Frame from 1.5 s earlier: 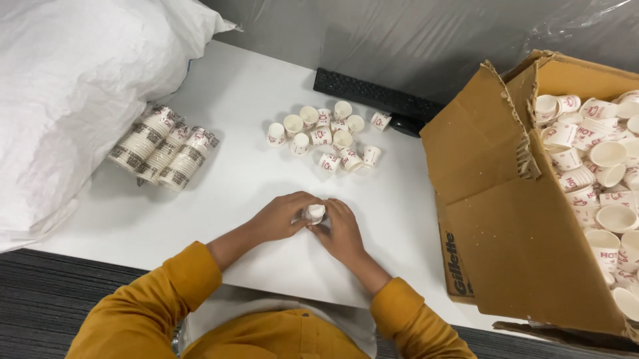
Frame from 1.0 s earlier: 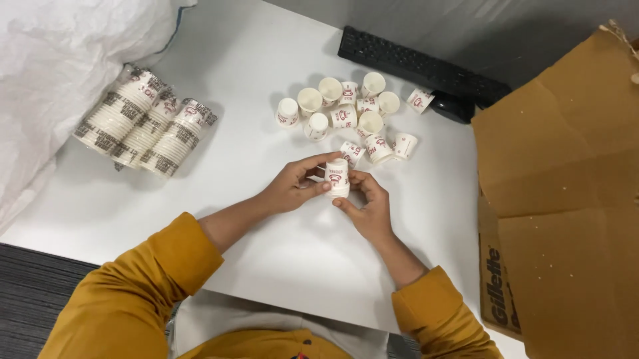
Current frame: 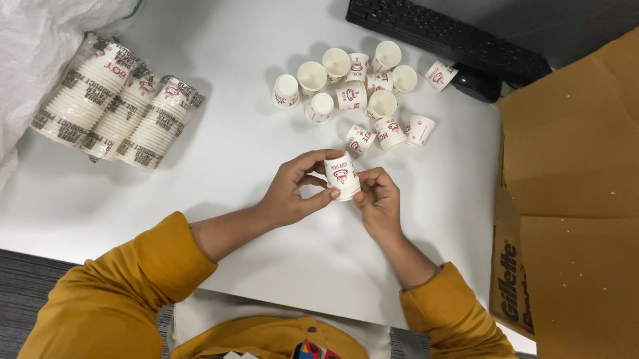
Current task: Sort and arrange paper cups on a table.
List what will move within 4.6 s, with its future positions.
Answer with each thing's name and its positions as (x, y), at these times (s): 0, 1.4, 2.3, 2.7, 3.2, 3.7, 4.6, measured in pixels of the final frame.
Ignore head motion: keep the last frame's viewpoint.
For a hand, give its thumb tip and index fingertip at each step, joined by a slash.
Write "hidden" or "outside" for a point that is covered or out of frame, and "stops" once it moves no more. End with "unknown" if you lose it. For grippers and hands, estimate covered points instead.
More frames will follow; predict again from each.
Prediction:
stack of white paper cups: (342, 177) (340, 179) (336, 193) (332, 196) (332, 208) stops
white paper cup with red print: (359, 140) (359, 140) (359, 140) (368, 159) (365, 168) (358, 182) (342, 208)
left hand: (337, 193)/(342, 154) (338, 205)/(343, 155) (334, 216)/(347, 164) (330, 214)/(348, 164) (343, 212)/(352, 167) (335, 199)/(353, 175) (337, 199)/(341, 196)
right hand: (356, 194)/(356, 181) (352, 191)/(353, 178) (363, 174)/(366, 149) (380, 169)/(381, 164) (368, 182)/(382, 163) (356, 197)/(370, 174) (337, 225)/(349, 192)

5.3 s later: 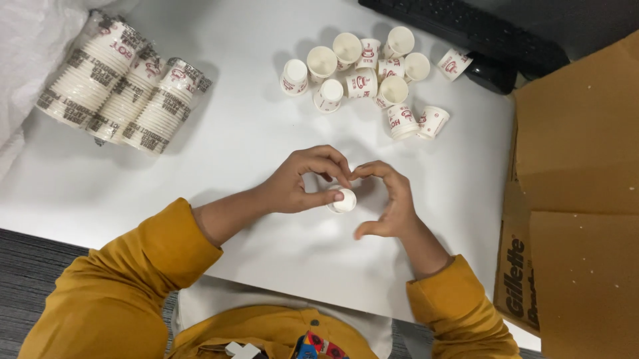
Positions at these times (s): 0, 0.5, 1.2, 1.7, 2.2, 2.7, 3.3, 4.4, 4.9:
white paper cup with red print: (329, 95) (329, 95) (358, 137) (374, 130) (390, 147) (377, 159) (362, 192) (354, 193) (354, 193)
white paper cup with red print: hidden hidden hidden (346, 120) (337, 97) (341, 99) (341, 99) (341, 99) (352, 117)
left hand: (339, 197)/(344, 189) (337, 132)/(346, 95) (348, 155)/(353, 106) (343, 138)/(338, 93) (343, 126)/(336, 99) (357, 173)/(367, 156) (346, 202)/(356, 184) (341, 162)/(344, 133) (340, 146)/(355, 111)
right hand: (352, 235)/(360, 173) (354, 166)/(361, 136) (352, 172)/(343, 141) (359, 169)/(365, 134) (388, 163)/(401, 134) (380, 171)/(392, 141) (365, 197)/(370, 179) (405, 170)/(380, 141) (359, 166)/(362, 126)

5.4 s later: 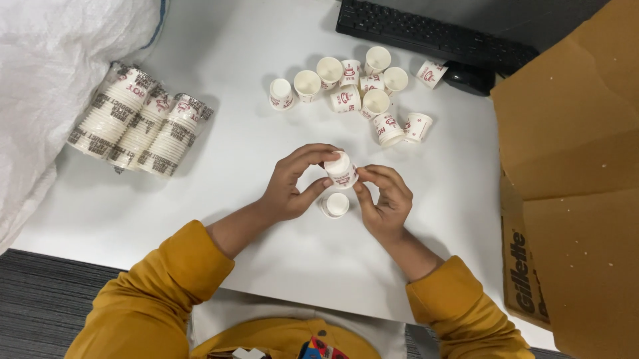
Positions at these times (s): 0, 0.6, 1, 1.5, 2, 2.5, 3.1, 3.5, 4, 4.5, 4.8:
white paper cup with red print: (340, 171) (339, 208) (334, 209) (332, 206) (334, 205) (334, 205) (334, 205) (334, 205) hidden hidden hidden
white paper cup with red print: (281, 94) (281, 94) (281, 94) (281, 94) (289, 105) (343, 154) (374, 155) (361, 167) (346, 193) (335, 204) (333, 208)
left hand: (330, 179)/(336, 155) (323, 208)/(339, 197) (317, 210)/(328, 201) (329, 206)/(328, 191) (297, 121)/(290, 88) (340, 175)/(342, 132) (325, 145)/(310, 102) (341, 184)/(346, 165) (335, 197)/(339, 179) (330, 205)/(331, 197) (324, 201)/(324, 196)
right hand: (357, 184)/(361, 170) (345, 217)/(346, 192) (340, 220)/(335, 190) (344, 209)/(342, 178) (379, 175)/(355, 153) (358, 186)/(330, 164) (384, 168)/(378, 154) (361, 180)/(371, 147) (352, 204)/(358, 174) (340, 211)/(343, 192) (337, 215)/(337, 197)

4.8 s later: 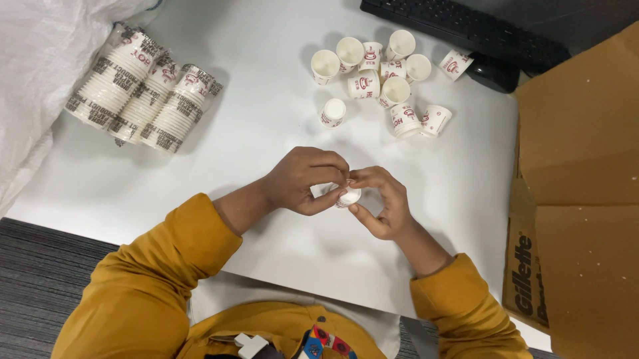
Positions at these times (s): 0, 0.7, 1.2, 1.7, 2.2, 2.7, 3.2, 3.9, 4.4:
white paper cup with red print: (333, 113) (333, 113) (347, 128) (357, 154) (357, 191) (347, 196) (348, 196) (353, 193) (353, 193)
white paper cup with red print: (363, 85) (363, 85) (363, 85) (363, 85) (363, 85) (363, 85) (363, 85) (363, 85) (388, 88)
left hand: (340, 188)/(341, 183) (337, 158)/(333, 154) (342, 144)/(350, 111) (354, 167)/(355, 135) (354, 199)/(355, 188) (340, 194)/(338, 191) (345, 192)/(343, 178) (371, 120)/(378, 79) (376, 116)/(384, 76)
right hand: (351, 203)/(353, 184) (384, 188)/(365, 170) (367, 165)/(364, 132) (367, 183)/(374, 155) (361, 199)/(366, 185) (350, 207)/(357, 194) (361, 193)/(361, 172) (377, 156)/(380, 127) (375, 156)/(384, 127)

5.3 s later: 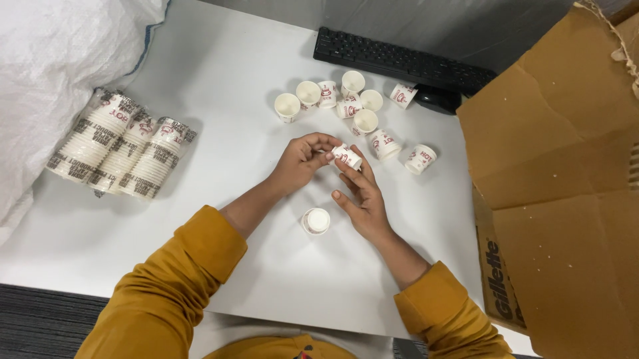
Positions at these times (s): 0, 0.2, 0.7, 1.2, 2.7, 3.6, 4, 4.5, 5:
white paper cup with red print: (347, 157) (348, 157) (361, 171) (353, 173) (327, 204) (319, 218) (316, 218) (308, 221) (316, 208)
white paper cup with red print: hidden hidden (326, 143) (327, 130) stops
left hand: (333, 157)/(340, 146) (332, 153)/(341, 146) (306, 139)/(315, 128) (312, 151)/(321, 143) (325, 219)/(328, 178) (310, 214)/(326, 200) (305, 216)/(324, 201) (304, 220)/(328, 187) (315, 227)/(328, 177)
right hand: (334, 194)/(336, 161) (336, 191)/(340, 161) (357, 178)/(364, 163) (346, 186)/(368, 163) (338, 213)/(344, 197) (325, 227)/(330, 210) (320, 229)/(328, 214) (324, 219)/(331, 215) (321, 215)/(322, 202)

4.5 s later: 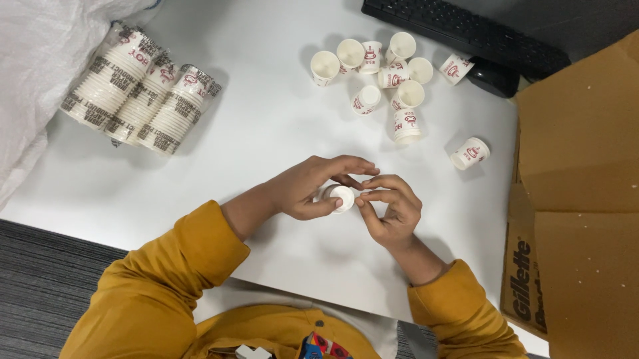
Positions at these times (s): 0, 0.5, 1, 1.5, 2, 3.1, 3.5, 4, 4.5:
stack of white paper cups: (337, 198) (339, 195) (342, 195) (350, 195) (350, 195) (350, 195) (350, 195) (350, 195) (346, 191)
white paper cup with red print: (341, 198) (348, 184) (349, 195) (350, 189) (350, 189) hidden hidden hidden hidden
white paper cup with red print: (366, 100) (366, 100) (366, 100) (366, 100) (376, 116) (366, 182) (362, 189) (354, 191) (352, 190)
left hand: (340, 198)/(373, 166) (351, 207)/(370, 154) (345, 222)/(372, 161) (354, 136)/(350, 82) (364, 129)/(379, 97) (360, 182)/(364, 169) (358, 196)/(359, 186) (350, 185)/(345, 185) (352, 186)/(347, 181)
right hand: (357, 197)/(365, 195) (355, 193)/(357, 180) (355, 196)/(352, 192) (407, 153)/(391, 127) (379, 158)/(390, 117) (370, 198)/(386, 174) (367, 199)/(374, 181) (359, 201)/(361, 186) (356, 199)/(361, 187)

